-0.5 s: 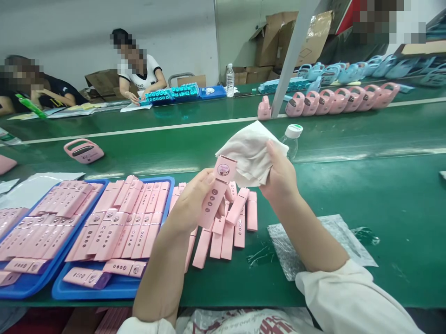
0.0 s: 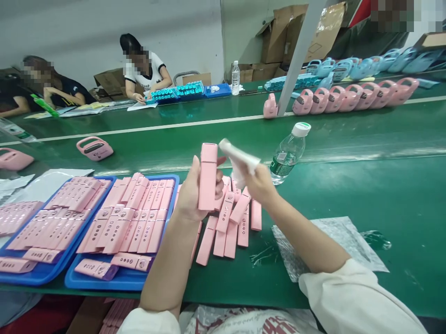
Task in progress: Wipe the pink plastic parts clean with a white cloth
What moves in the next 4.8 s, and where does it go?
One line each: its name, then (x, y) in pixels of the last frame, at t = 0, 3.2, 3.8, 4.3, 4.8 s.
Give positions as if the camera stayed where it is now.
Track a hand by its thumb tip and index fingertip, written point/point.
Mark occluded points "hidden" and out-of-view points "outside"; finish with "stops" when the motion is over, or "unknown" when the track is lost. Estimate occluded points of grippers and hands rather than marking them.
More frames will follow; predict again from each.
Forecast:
white cloth: (239, 160) hidden (357, 132) (415, 116) (327, 124)
clear water bottle: (288, 154) hidden (364, 142) (326, 149) (298, 161)
pink plastic stick: hidden (118, 226) (139, 184) (186, 180) (204, 187)
left hand: (203, 156)/(222, 163) (132, 230)/(121, 227) (124, 169)/(137, 165) (187, 168)/(192, 159) (209, 173)/(212, 169)

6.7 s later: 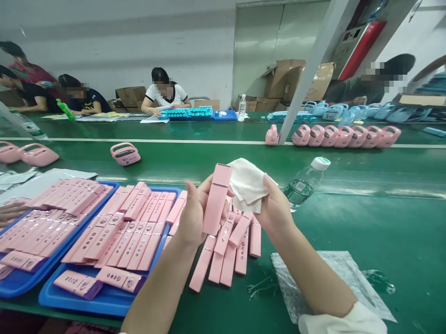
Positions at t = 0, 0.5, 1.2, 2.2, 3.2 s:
white cloth: (247, 184) (231, 187) (256, 174) (262, 175) (234, 182)
pink plastic stick: (217, 199) (225, 222) (221, 191) (220, 195) hidden
left hand: (187, 176)/(230, 178) (201, 187)/(239, 177) (220, 177)/(232, 178) (216, 179)/(232, 180) unknown
right hand: (265, 172)/(250, 170) (232, 221)/(222, 198) (259, 177)/(246, 172) (262, 184)/(244, 176) (234, 200)/(233, 174)

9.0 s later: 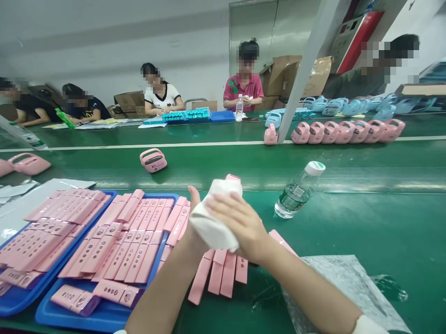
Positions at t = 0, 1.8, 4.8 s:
white cloth: (215, 215) (246, 187) (250, 200)
pink plastic stick: (231, 182) (220, 209) hidden
pink speaker with handle: (153, 161) (153, 161) (205, 205)
left hand: (195, 182)/(234, 195) (221, 189)/(228, 197) (201, 189)/(201, 193)
right hand: (228, 225)/(214, 201) (236, 197)/(225, 187) (244, 188)/(251, 200)

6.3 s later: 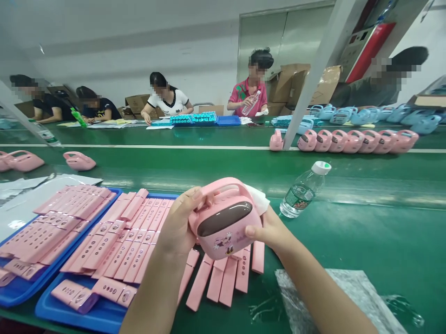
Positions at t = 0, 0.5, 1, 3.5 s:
white cloth: (258, 199) (255, 205) (270, 184) (288, 188)
pink speaker with handle: (224, 220) (218, 219) (240, 202) (234, 198)
left hand: (202, 188)/(199, 210) (185, 189)/(194, 181) (245, 224)/(229, 181) (214, 180)/(235, 179)
right hand: (243, 231)/(228, 187) (229, 245)/(227, 190) (278, 208)/(254, 176) (272, 199)/(252, 182)

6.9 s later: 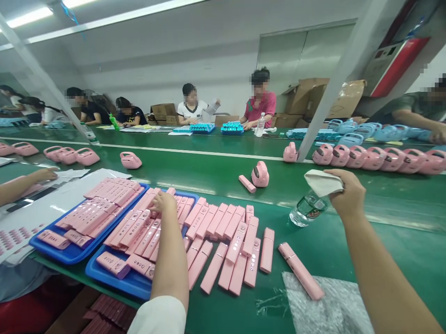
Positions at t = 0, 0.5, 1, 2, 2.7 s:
white cloth: (323, 182) (415, 217) (419, 190) (288, 208) (258, 218)
clear water bottle: (310, 205) (384, 192) (340, 206) (325, 197) (325, 197)
pink plastic stick: (157, 204) (181, 176) (219, 186) (255, 203) (272, 190)
left hand: (169, 194)/(162, 192) (183, 169)/(182, 170) (219, 177)/(224, 185) (261, 201)/(262, 190) (246, 185)/(275, 201)
right hand: (329, 184)/(323, 174) (406, 200)/(376, 180) (382, 184)/(392, 183) (288, 196)/(285, 201) (265, 234)/(253, 213)

